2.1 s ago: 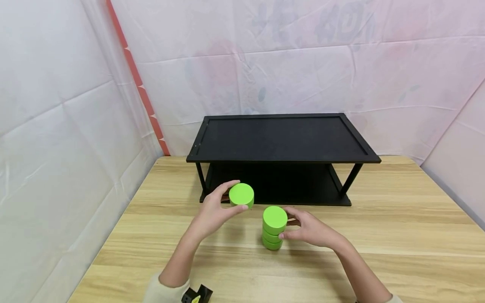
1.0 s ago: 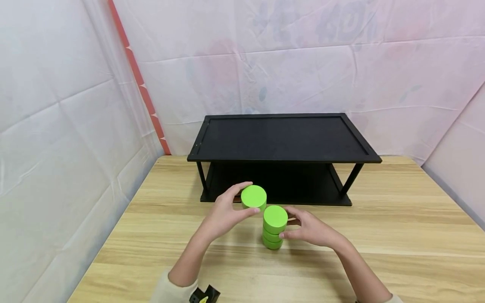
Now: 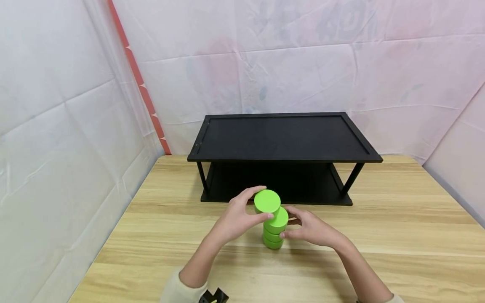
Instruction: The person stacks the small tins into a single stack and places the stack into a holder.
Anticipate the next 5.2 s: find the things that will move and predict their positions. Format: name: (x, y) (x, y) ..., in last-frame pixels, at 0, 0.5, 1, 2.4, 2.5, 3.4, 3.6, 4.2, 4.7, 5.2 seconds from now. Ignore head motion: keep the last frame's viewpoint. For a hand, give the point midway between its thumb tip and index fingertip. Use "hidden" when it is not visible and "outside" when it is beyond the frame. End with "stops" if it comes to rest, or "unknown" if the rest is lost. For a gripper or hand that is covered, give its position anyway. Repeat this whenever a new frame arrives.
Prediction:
small round green tin: (268, 204) (270, 205) (273, 206) (277, 210) stops
left hand: (274, 202) (277, 203) (280, 205) (284, 207) (284, 207) (278, 228) (278, 232) (278, 239) stops
right hand: (282, 224) (282, 224) (282, 225) (282, 226) (282, 226) (284, 233) (285, 234) (284, 239) stops

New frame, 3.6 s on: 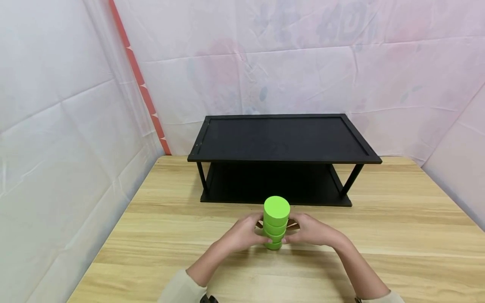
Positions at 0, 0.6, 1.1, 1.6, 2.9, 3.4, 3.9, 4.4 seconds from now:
small round green tin: (277, 211) (277, 211) (276, 212) (276, 211) (276, 209) (278, 205) (276, 201) (275, 198)
stack of green tins: (274, 237) (274, 237) (275, 237) (275, 237) (275, 235) (276, 232) (275, 228) (274, 226)

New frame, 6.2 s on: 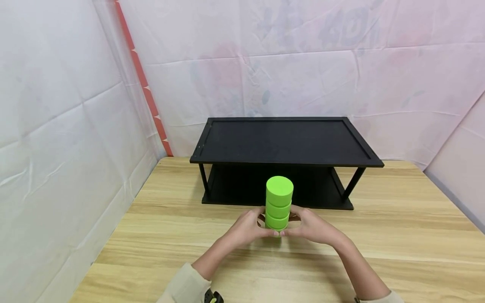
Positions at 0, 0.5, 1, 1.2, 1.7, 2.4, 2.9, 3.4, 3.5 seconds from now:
small round green tin: (280, 191) (281, 188) (280, 182) (280, 181) (280, 178) (281, 174) (282, 170) (281, 167) (282, 166)
stack of green tins: (277, 220) (279, 217) (278, 212) (278, 211) (278, 208) (279, 205) (279, 201) (279, 198) (279, 197)
left hand: (281, 225) (282, 223) (282, 221) (282, 220) (282, 217) (283, 213) (282, 211) stops
right hand: (284, 226) (284, 223) (285, 221) (284, 219) (284, 217) (285, 213) (285, 210) stops

